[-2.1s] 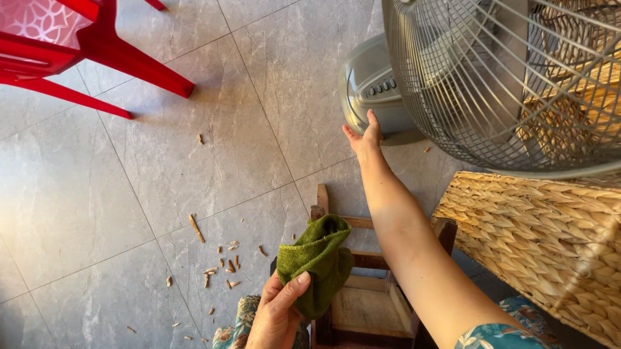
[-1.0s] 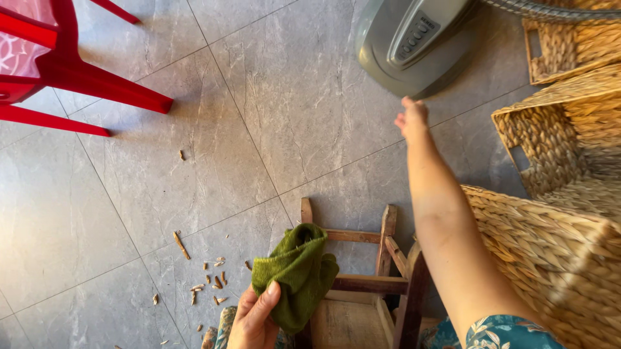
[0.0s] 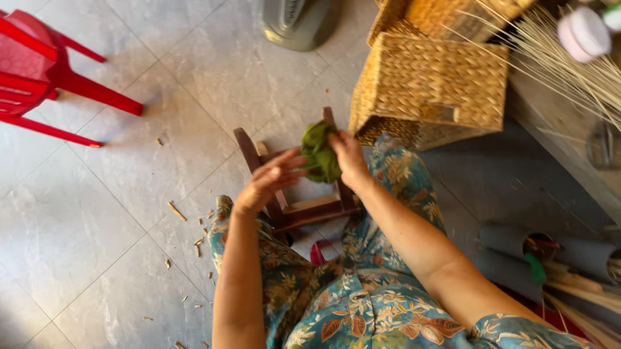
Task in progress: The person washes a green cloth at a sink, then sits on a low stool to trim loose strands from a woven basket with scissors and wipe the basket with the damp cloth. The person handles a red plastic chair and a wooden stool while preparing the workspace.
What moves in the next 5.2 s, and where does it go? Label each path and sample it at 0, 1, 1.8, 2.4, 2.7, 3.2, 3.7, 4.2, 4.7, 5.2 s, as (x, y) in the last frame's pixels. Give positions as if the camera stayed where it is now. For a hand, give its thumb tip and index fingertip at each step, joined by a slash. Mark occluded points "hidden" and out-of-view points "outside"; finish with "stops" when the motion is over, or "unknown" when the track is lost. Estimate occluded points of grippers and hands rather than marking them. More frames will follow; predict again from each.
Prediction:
green cloth: (320, 152) (412, 136) (439, 135) (293, 195) (231, 236) (352, 157) (380, 161) (455, 158) (422, 168) (434, 160)
woven basket: (432, 89) (405, 90) (396, 58) (264, 113) (251, 136) (252, 137) (250, 153) (283, 133) (280, 114) (275, 144)
left hand: (274, 168)/(290, 149) (314, 221)/(307, 210) (312, 209)/(302, 196) (187, 249)/(171, 221) (187, 253)/(161, 241) (167, 268)/(136, 248) (189, 265)/(139, 228) (192, 288)/(130, 255) (206, 244)/(169, 225) (223, 227)/(198, 210)
right hand: (332, 130)/(327, 128) (430, 97)/(415, 96) (442, 88)/(428, 81) (274, 130)/(262, 131) (226, 183)/(210, 180) (360, 127)/(346, 117) (386, 130)/(373, 126) (479, 129)/(465, 109) (439, 138)/(432, 128) (462, 130)/(452, 123)

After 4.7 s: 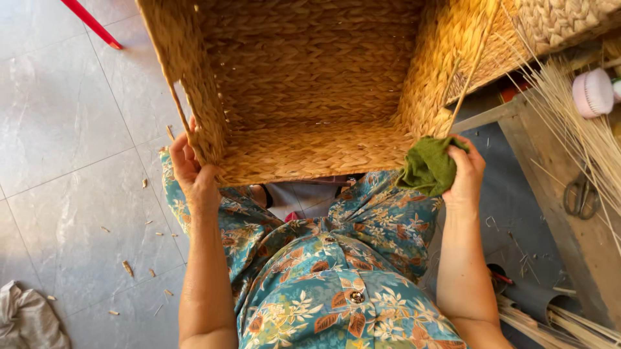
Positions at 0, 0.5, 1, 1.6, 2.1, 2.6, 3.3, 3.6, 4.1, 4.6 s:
green cloth: (430, 166) (441, 164) (558, 136) (547, 141) stops
woven basket: (315, 82) (303, 110) (306, 115) (314, 117) (344, 75) (457, 97) (335, 91) (311, 122) (311, 131) (308, 119)
left hand: (213, 165)/(190, 131) (227, 164)/(212, 138) (222, 168)/(209, 138) (230, 169)/(214, 142) (206, 112)/(199, 84) (304, 60)/(308, 40) (211, 110)/(207, 87) (204, 143)/(206, 129) (196, 156)/(206, 139) (202, 155)/(201, 136)
right hand: (452, 147)/(448, 137) (472, 149)/(465, 141) (583, 111)/(572, 111) (412, 102)/(407, 96) (548, 59)/(514, 43) outside/(592, 55) (512, 71)/(477, 64) (445, 87)/(425, 94) (409, 146)/(407, 133) (400, 150)/(395, 147)

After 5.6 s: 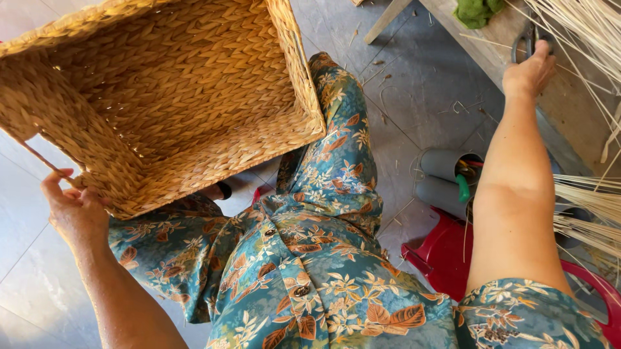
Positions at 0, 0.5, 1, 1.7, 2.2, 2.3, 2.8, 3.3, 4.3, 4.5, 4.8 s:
woven basket: (170, 97) (165, 102) (196, 117) (186, 116) (186, 116) (186, 116) (186, 116) (162, 86) (196, 83) (200, 87) (194, 95)
metal scissors: (532, 34) (540, 33) (516, 109) (310, 147) (267, 156) (264, 157) (285, 64) (290, 65) (280, 76) (262, 66) (267, 92)
left hand: (88, 191)/(71, 176) (94, 204)/(77, 186) (100, 192)/(82, 172) (258, 132)/(257, 134) (254, 131)/(252, 132) (254, 130)/(252, 131) (231, 85)/(232, 83) outside (385, 75)/(385, 25) (313, 109)/(313, 82) (169, 156)/(151, 142)
right hand: (517, 60)/(541, 37) (528, 54)/(552, 28) (523, 127)/(499, 91) (356, 164)/(330, 136) (310, 168)/(290, 136) (311, 166)/(289, 136) (326, 73)/(319, 71) (323, 95)/(318, 79) (319, 94)/(318, 75) (312, 101)/(310, 76) (308, 98)/(305, 69)

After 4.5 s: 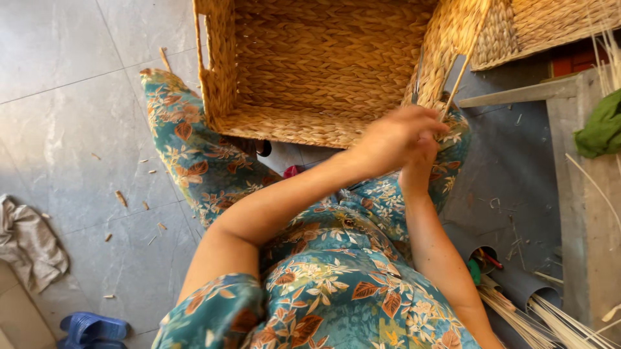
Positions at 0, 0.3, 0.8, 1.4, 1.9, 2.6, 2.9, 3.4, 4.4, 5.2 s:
woven basket: (335, 63) (329, 67) (324, 61) (327, 56) (327, 59) (327, 55) (332, 76) (328, 86) (324, 88) (331, 69)
metal scissors: (417, 85) (419, 116) (532, 146) (612, 192) (609, 199) outside stops
left hand: (422, 144)/(443, 123) (273, 104)/(270, 84) (291, 132)/(296, 120) (295, 130)/(297, 114) (297, 131)/(298, 112) (288, 118)/(294, 108) (283, 157)/(296, 138) (436, 21)/(440, 13) (440, 11)/(430, 12) unknown
right hand: (409, 132)/(417, 110) (412, 129)/(421, 103) (533, 187)/(530, 155) (609, 194)/(608, 196) (586, 194)/(616, 193) (436, 86)/(451, 41) (460, 125)/(478, 71) (441, 162)/(466, 108) (441, 176)/(464, 126) (450, 141)/(468, 88)

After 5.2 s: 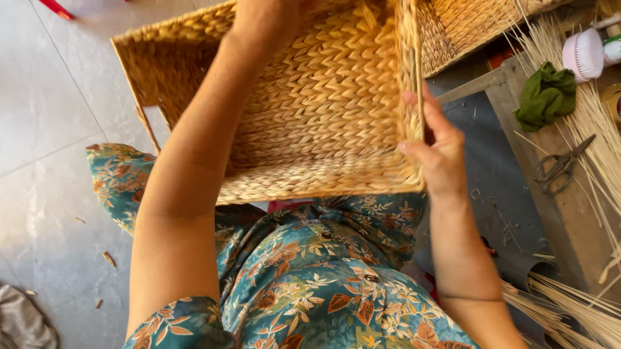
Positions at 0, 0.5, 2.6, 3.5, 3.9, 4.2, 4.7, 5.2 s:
woven basket: (291, 102) (342, 60) (289, 95) (307, 103) stops
metal scissors: (565, 162) hidden (519, 194) (286, 141) (286, 143) (284, 147) stops

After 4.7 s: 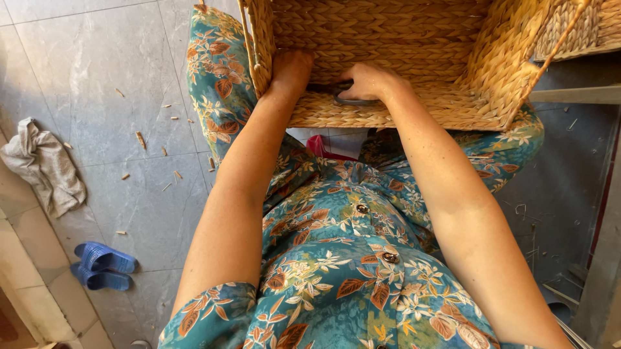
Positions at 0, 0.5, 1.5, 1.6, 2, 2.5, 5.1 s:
woven basket: (388, 48) (388, 48) (388, 48) (388, 48) (388, 48) (388, 48) outside
metal scissors: (335, 90) (335, 89) (325, 84) (324, 83) (344, 68) (379, 8) hidden
left hand: (307, 57)/(309, 57) (304, 60)/(307, 59) (301, 49)/(304, 47) (301, 44)/(304, 42) (311, 30)/(312, 23) (312, 48)/(316, 51) (361, 19)/(357, 13)
right hand: (334, 102)/(335, 79) (337, 101)/(336, 81) (327, 97)/(335, 83) (325, 96)/(333, 82) (344, 85)/(353, 62) (369, 33)/(387, 6) unknown

